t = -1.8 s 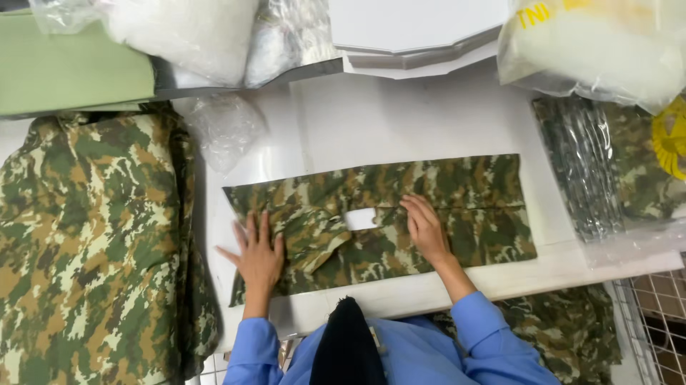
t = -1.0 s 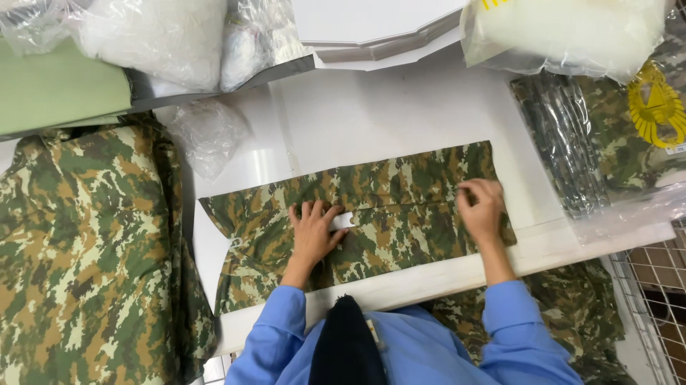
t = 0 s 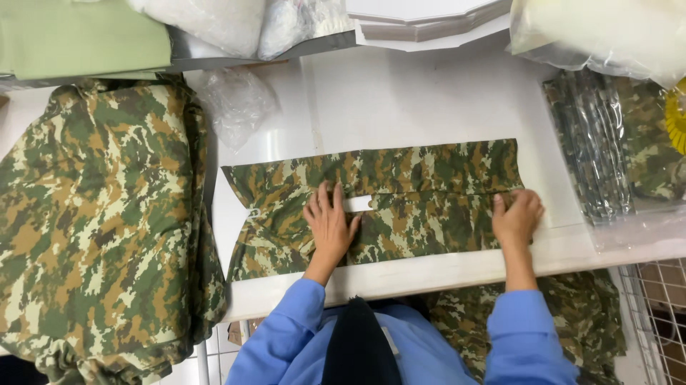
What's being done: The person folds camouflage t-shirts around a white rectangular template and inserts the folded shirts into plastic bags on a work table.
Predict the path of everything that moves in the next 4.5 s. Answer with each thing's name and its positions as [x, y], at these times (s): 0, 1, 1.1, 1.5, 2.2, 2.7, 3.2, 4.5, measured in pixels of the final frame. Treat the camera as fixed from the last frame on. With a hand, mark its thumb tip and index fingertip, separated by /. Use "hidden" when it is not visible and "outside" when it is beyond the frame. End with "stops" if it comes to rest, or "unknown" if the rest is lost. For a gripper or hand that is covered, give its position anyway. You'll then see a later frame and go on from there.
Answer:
camouflage t-shirt: [377, 207] [377, 209] [381, 208] [379, 206] [340, 201] [326, 204] [332, 194] [340, 196]
white cardboard template: [358, 203] [358, 203] [358, 203] [358, 203] [358, 203] [256, 212] [289, 127] [371, 269]
left hand: [358, 224]/[339, 193] [299, 256]/[303, 261] [300, 262]/[299, 268] [356, 223]/[351, 189] [362, 267]/[357, 245] [340, 248]/[347, 255] [315, 255]/[314, 262] [340, 280]/[320, 254]
right hand: [496, 196]/[514, 192] [342, 215]/[349, 207] [349, 221]/[357, 207] [506, 182]/[540, 192] [315, 191]/[343, 152] [359, 156]/[355, 145] [395, 221]/[406, 213] [399, 237]/[413, 221]

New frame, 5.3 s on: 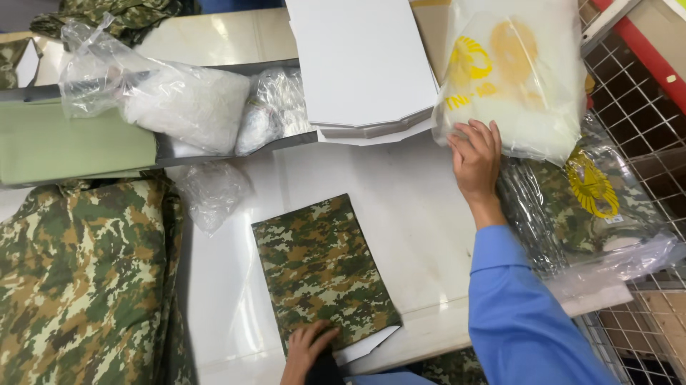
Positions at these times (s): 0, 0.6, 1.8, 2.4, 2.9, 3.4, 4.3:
clear plastic bag with yellow emblem: [495, 80] [340, 268] [291, 231] [300, 258] [304, 238] [310, 245] [313, 259]
left hand: [329, 347]/[341, 328] [295, 290]/[300, 285] [226, 183]/[225, 168] [303, 311]/[311, 305] [335, 312]/[336, 312] [342, 305]/[340, 305] [343, 297]/[337, 298]
right hand: [456, 146]/[449, 143] [368, 285]/[366, 280] [378, 273]/[374, 276] [367, 288]/[361, 282] [383, 280]/[374, 277] [353, 313]/[360, 296] [354, 301]/[360, 296]

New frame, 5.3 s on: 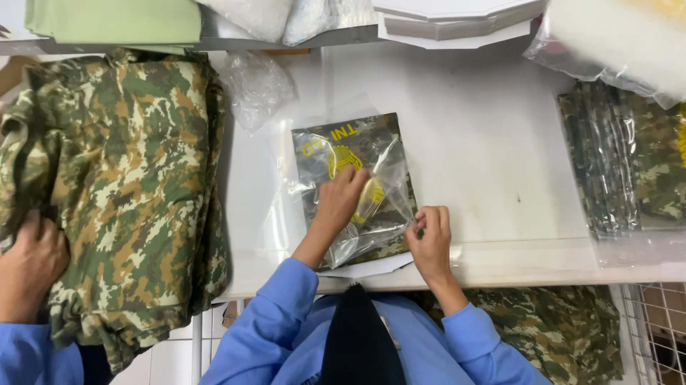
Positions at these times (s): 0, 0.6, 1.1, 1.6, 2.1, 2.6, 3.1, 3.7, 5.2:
clear plastic bag with yellow emblem: [348, 182] [358, 145] [353, 157] [340, 116] [308, 94] [300, 99] [304, 88] [335, 67] [341, 192]
left hand: [366, 185]/[364, 183] [406, 258]/[401, 253] [354, 292]/[329, 235] [316, 180]/[319, 172] [308, 151]/[301, 138] [312, 173]/[292, 150] [310, 158]/[295, 146] [329, 139]/[311, 133] [362, 248]/[380, 238]
right hand: [418, 232]/[420, 225] [367, 236]/[369, 212] [387, 286]/[385, 239] [386, 155]/[383, 142] [341, 134]/[344, 107] [344, 151]/[344, 121] [345, 113]/[330, 85] [306, 140]/[285, 117] [375, 150]/[374, 148]

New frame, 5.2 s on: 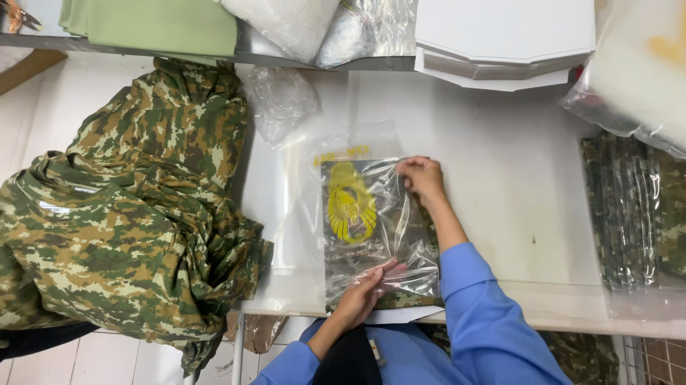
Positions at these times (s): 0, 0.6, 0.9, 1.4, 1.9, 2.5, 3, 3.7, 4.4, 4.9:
camouflage t-shirt: [381, 235] [381, 235] [381, 235] [381, 235] [381, 235] [381, 235] [387, 241] [376, 239] [376, 235] [364, 225]
white cardboard template: [402, 314] [402, 314] [402, 314] [402, 314] [402, 314] [402, 314] [421, 322] [410, 319] [402, 314] [398, 301]
clear plastic bag with yellow emblem: [362, 214] [360, 192] [339, 171] [316, 117] [324, 133] [337, 137] [341, 136] [364, 134] [378, 135] [362, 218]
left hand: [380, 275]/[398, 265] [405, 273]/[392, 232] [358, 226]/[351, 197] [305, 167]/[326, 146] [362, 189]/[344, 164] [418, 170]/[419, 146] [421, 161]/[421, 159] [443, 180]/[442, 177] [329, 193]/[325, 195] [321, 310]/[321, 306]
right hand: [399, 174]/[399, 171] [406, 259]/[406, 234] [394, 217]/[391, 197] [355, 145]/[347, 121] [377, 177]/[364, 147] [448, 193]/[471, 183] [428, 195]/[450, 191] [430, 191]/[428, 187] [435, 217]/[431, 212] [441, 309]/[437, 304]

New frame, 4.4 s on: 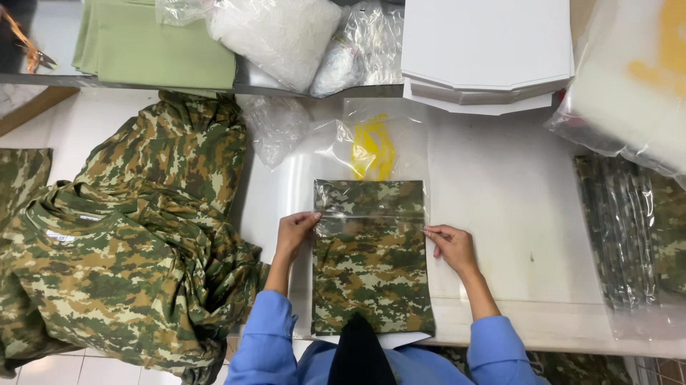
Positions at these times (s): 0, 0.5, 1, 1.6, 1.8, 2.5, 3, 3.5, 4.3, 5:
camouflage t-shirt: [372, 258] [360, 248] [389, 198] [367, 207] [369, 209] [366, 214] [389, 209] [352, 228] [385, 229] outside
white cardboard template: [399, 339] [395, 325] [417, 265] [423, 260] [425, 265] [426, 266] hidden hidden hidden hidden
clear plastic bag with yellow emblem: [371, 160] [357, 242] [390, 204] [374, 217] [377, 219] [374, 225] [389, 216] [351, 234] [390, 233] outside
left hand: [325, 218]/[321, 219] [318, 336]/[318, 331] [364, 281]/[362, 282] [382, 305]/[370, 286] [389, 294]/[387, 264] [388, 333]/[399, 307] [317, 225]/[333, 226] [308, 263]/[298, 250] [359, 282]/[344, 275] [448, 284]/[452, 281]
right hand: [429, 240]/[426, 235] [439, 334]/[434, 328] [425, 276]/[429, 278] [445, 267]/[432, 267] [424, 293]/[414, 290] [452, 240]/[460, 242] [323, 362]/[337, 357] [394, 279]/[404, 259] [424, 289]/[440, 281] outside

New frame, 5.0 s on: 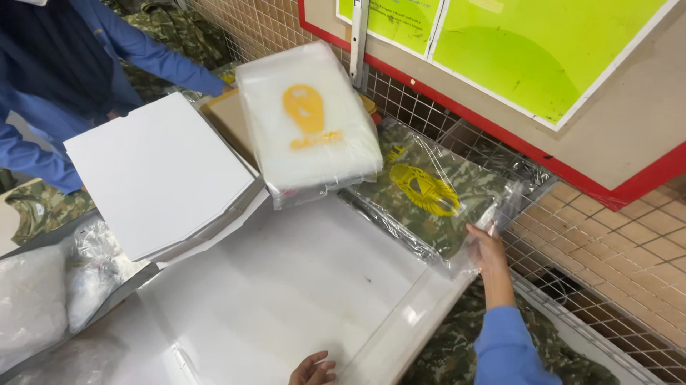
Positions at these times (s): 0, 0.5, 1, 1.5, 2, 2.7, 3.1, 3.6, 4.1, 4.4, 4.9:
camouflage t-shirt: [429, 195] [433, 185] [428, 180] [415, 190] stops
clear plastic bag with yellow emblem: [432, 196] [435, 185] [430, 179] [420, 191] stops
camouflage t-shirt: hidden hidden hidden hidden outside outside outside outside outside outside [200, 318]
left hand: [325, 367]/[330, 359] [302, 382]/[304, 378] outside/[297, 384] outside outside outside outside outside outside outside unknown
right hand: [468, 230]/[492, 225] [461, 200]/[501, 197] [440, 204]/[447, 200] [431, 201]/[431, 182] [429, 353]/[430, 364] outside outside outside outside outside/[314, 379] [311, 210]/[317, 193]

